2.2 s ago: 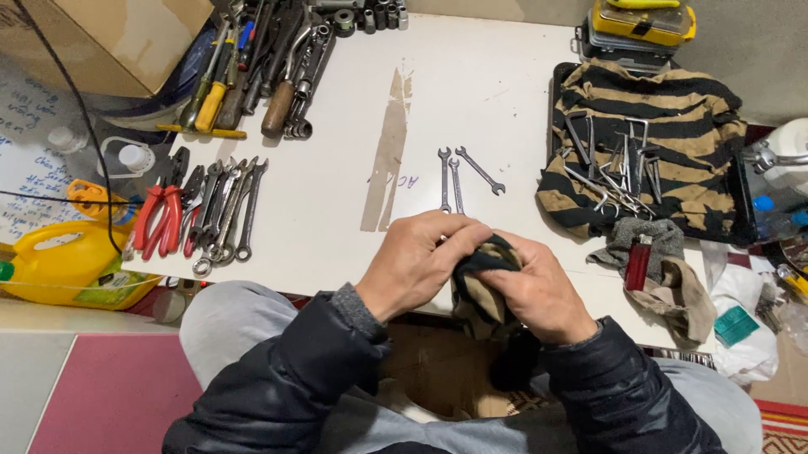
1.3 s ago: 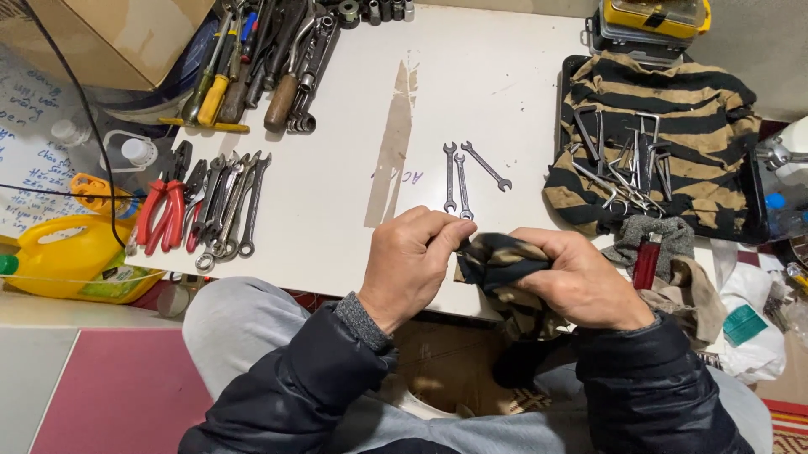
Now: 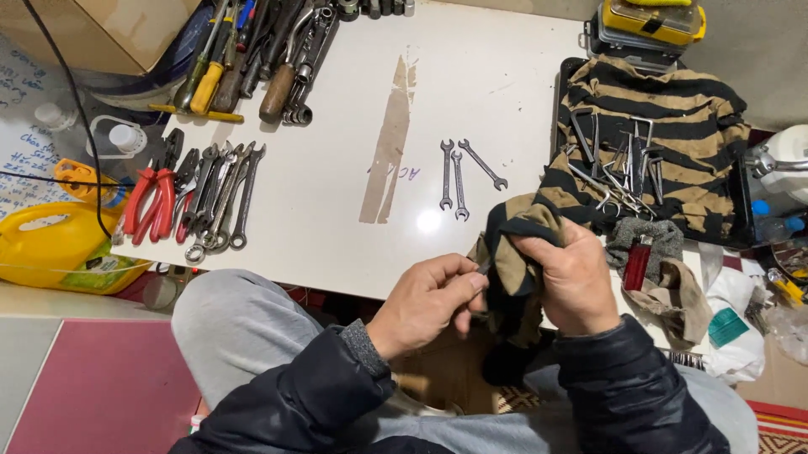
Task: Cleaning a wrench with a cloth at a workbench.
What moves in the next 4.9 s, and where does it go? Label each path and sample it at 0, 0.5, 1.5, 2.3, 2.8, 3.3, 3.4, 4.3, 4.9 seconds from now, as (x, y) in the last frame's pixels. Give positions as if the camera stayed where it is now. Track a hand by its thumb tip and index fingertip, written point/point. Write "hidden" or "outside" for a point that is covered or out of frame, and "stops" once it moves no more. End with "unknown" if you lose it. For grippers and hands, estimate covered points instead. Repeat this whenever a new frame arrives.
dark open-end wrench: (470, 253) (476, 256) (498, 268) (486, 258) (503, 259) (502, 272) (505, 272) hidden hidden
black and tan striped rag: (518, 259) (534, 246) (514, 259) (540, 241) (514, 243) (511, 251) (515, 246) (494, 260) (504, 239)
left hand: (477, 278)/(486, 281) (460, 272)/(472, 275) (491, 277)/(493, 277) (469, 274)/(482, 278) (495, 275)/(510, 285) (493, 283)/(507, 293) (495, 283)/(510, 292) (467, 251)/(486, 236) (463, 262)/(481, 250)
right hand: (510, 233)/(516, 227) (537, 202)/(539, 201) (510, 217)/(510, 219) (564, 182)/(568, 188) (518, 206)/(523, 190) (506, 236)/(508, 226) (501, 214)/(502, 203) (484, 252)/(480, 243) (519, 231)/(512, 211)

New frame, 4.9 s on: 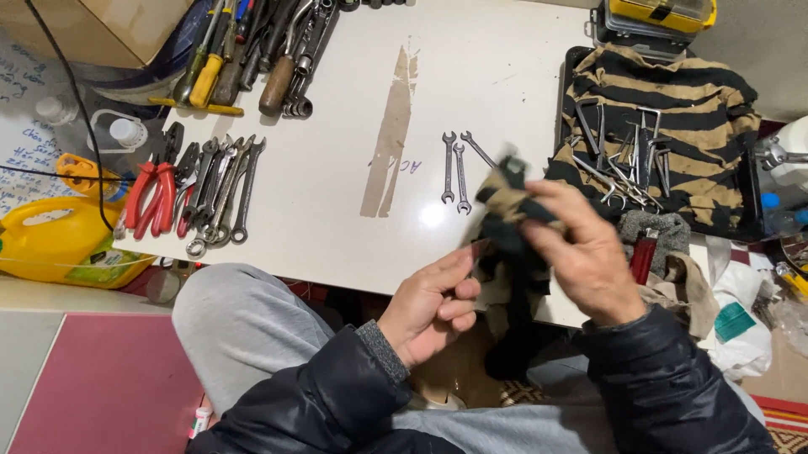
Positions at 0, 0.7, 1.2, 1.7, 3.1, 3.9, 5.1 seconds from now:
dark open-end wrench: hidden (497, 272) (496, 268) (499, 264) (481, 257) (444, 243) (475, 227)
black and tan striped rag: (509, 233) (506, 244) (507, 245) (521, 240) (499, 233) (483, 244) (470, 260)
left hand: (467, 256)/(485, 244) (487, 279)/(505, 261) (485, 274)/(503, 256) (494, 268)/(508, 245) (472, 264)/(484, 256) (436, 272)/(446, 255) (453, 265)/(465, 249)
right hand: (524, 225)/(517, 205) (520, 227)/(512, 208) (524, 220)/(518, 205) (537, 209)/(530, 194) (507, 211)/(502, 208) (496, 263)/(480, 239) (466, 262)/(452, 245)

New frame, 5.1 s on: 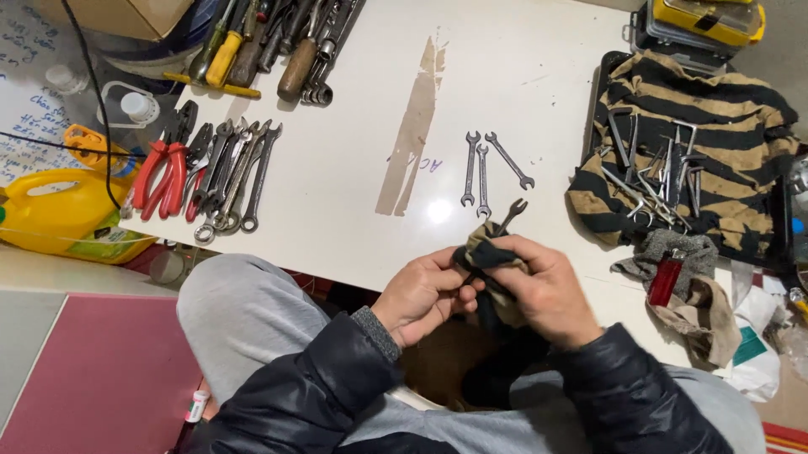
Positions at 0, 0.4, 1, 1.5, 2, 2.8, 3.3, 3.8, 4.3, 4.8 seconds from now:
dark open-end wrench: (496, 235) (496, 243) (494, 255) (493, 266) (499, 267) (503, 270) (506, 272) (501, 266) (505, 271) (498, 287)
black and tan striped rag: (492, 271) (498, 261) (510, 258) (510, 263) (513, 260) (515, 263) (518, 264) (523, 265) (526, 264) (520, 291)
left hand: (470, 272)/(484, 256) (474, 269)/(486, 256) (492, 278)/(501, 274) (489, 277)/(496, 270) (492, 278)/(501, 290) (484, 260)/(482, 291) (499, 282)/(491, 299) (498, 278)/(494, 282) (493, 279)/(514, 283) (489, 285)/(496, 304)
right hand: (488, 272)/(474, 254) (510, 256)/(497, 231) (514, 245)/(522, 227) (521, 244)/(521, 226) (527, 243)/(527, 223) (525, 242)/(532, 224) (527, 239)/(533, 225) (536, 225)/(543, 216) (535, 233)/(532, 227) (510, 258)/(526, 278)

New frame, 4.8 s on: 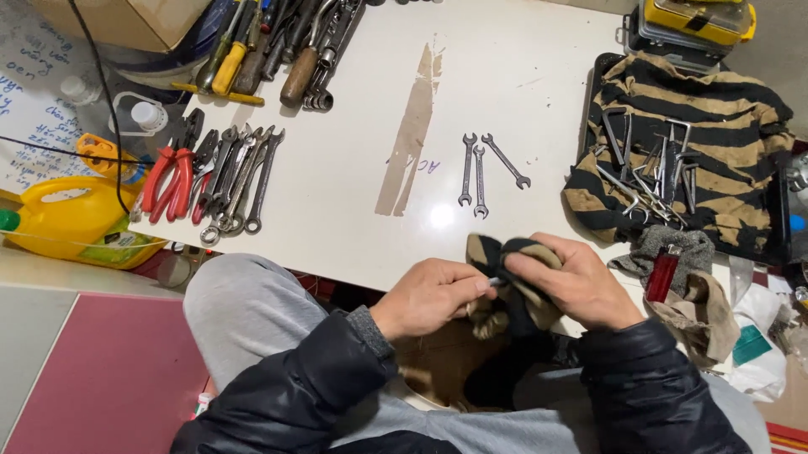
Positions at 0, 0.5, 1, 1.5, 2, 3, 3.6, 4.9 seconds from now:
dark open-end wrench: (494, 282) (502, 285) (498, 257) (494, 256) (490, 256) hidden (491, 236) (483, 272)
black and tan striped rag: (515, 285) (526, 283) (530, 275) (512, 285) (527, 260) (520, 283) (511, 284) (530, 262)
left hand: (485, 281)/(492, 299) (492, 284)/(503, 302) (482, 252)/(491, 272) (470, 261)/(460, 274) (475, 259)/(492, 276) (491, 258)/(489, 282) (496, 232)/(497, 236) (468, 238)/(503, 273)
right hand: (504, 253)/(520, 272) (503, 260)/(518, 269) (529, 225)/(538, 248) (498, 283)/(533, 293) (555, 221)/(544, 211) (522, 235)/(529, 255) (501, 247)/(513, 271) (539, 221)/(542, 217)

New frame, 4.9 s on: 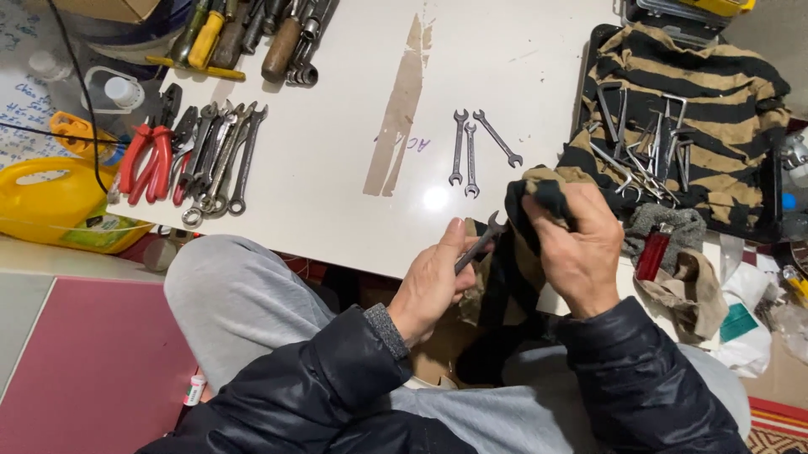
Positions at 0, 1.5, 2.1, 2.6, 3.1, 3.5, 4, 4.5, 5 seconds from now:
dark open-end wrench: (472, 252) (493, 223) (490, 247) (475, 252) (485, 251) (494, 251) (513, 274) (506, 270) (507, 272)
black and tan striped rag: (520, 242) (490, 250) (517, 230) (505, 213) (498, 217) (536, 212) (524, 232) (511, 236) (505, 234)
left hand: (456, 218)/(493, 253) (474, 245)/(489, 234) (481, 246)/(496, 235) (474, 245)/(491, 231) (485, 249)/(496, 238) (476, 261)/(491, 250) (500, 278)/(517, 266) (495, 271)/(511, 260) (496, 272)/(512, 262)
right hand: (530, 200)/(533, 195) (488, 249)/(485, 245) (524, 216)/(521, 207) (525, 221)/(524, 177) (498, 237)/(506, 227) (561, 198)/(565, 182) (544, 199)/(544, 193) (529, 215)/(527, 216) (522, 221)/(527, 213)

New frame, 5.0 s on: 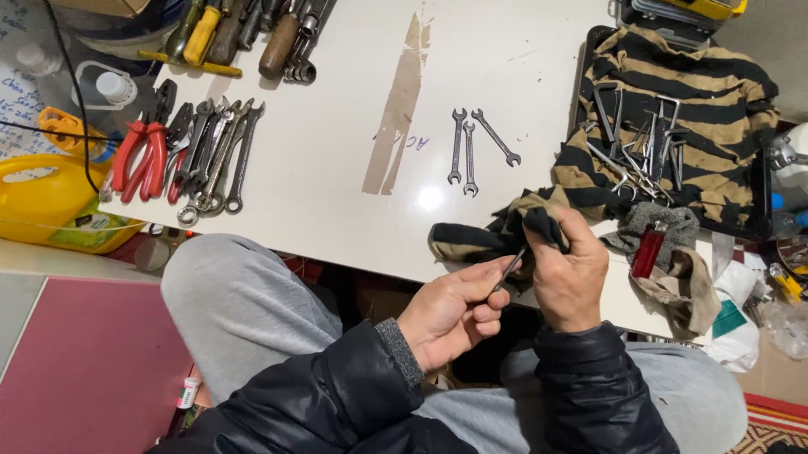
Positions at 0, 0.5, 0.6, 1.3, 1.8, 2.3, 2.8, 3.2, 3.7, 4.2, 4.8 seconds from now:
dark open-end wrench: (509, 269) (502, 269) (502, 269) (502, 269) (505, 251) (501, 254) (505, 263) (501, 268) (473, 270) (506, 267) hidden
black and tan striped rag: (508, 231) (507, 232) (507, 232) (513, 230) (522, 225) (523, 233) (531, 237) (519, 239) (511, 283) (531, 267) (573, 225)
left hand: (499, 269)/(513, 259) (494, 270)/(506, 260) (496, 272)/(506, 263) (495, 267)/(514, 261) (496, 261)/(508, 257) (488, 269)/(507, 271) (489, 275)/(513, 280) (490, 277)/(510, 284) (459, 267)/(467, 283) (489, 275)/(497, 288) (463, 256)/(474, 256)
right hand: (524, 218)/(529, 210) (519, 230)/(526, 223) (518, 224)/(525, 218) (535, 214)/(538, 205) (535, 225)/(536, 217) (560, 208)/(556, 203) (564, 213)/(563, 208) (551, 217)/(555, 201) (524, 276)/(509, 248) (540, 242)/(551, 212) (575, 144)/(581, 126)

